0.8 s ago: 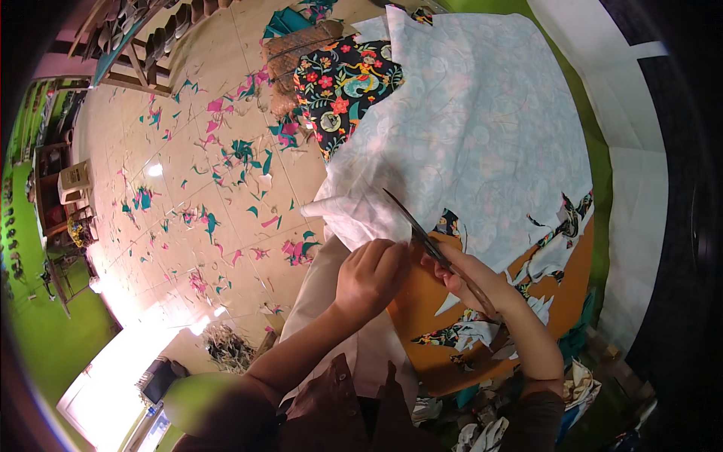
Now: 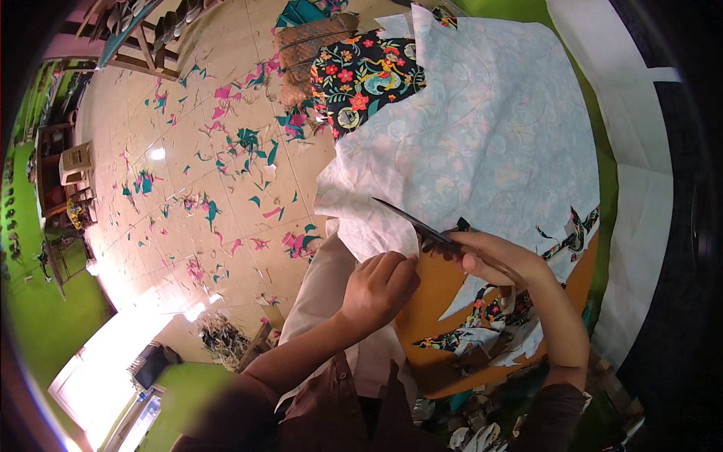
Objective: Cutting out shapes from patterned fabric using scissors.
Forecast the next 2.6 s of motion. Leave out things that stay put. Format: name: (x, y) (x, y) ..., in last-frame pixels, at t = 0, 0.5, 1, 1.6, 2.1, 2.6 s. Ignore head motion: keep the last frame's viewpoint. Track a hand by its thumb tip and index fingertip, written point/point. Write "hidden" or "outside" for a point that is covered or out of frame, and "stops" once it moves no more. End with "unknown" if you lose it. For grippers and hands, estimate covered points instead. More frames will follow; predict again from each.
large metal scissors: (438, 237) (437, 237) (429, 235) (426, 238) (423, 235) (420, 235)
left hand: (410, 270)/(411, 261) (412, 274)/(415, 269) (417, 282)/(421, 276) (420, 292)/(426, 284) (416, 300)/(418, 293) (415, 307)/(420, 295)
right hand: (448, 261)/(439, 257) (461, 251)/(437, 258) (458, 242)/(436, 257) (452, 238)/(438, 261) (439, 229)/(442, 264) (436, 239)/(432, 265)

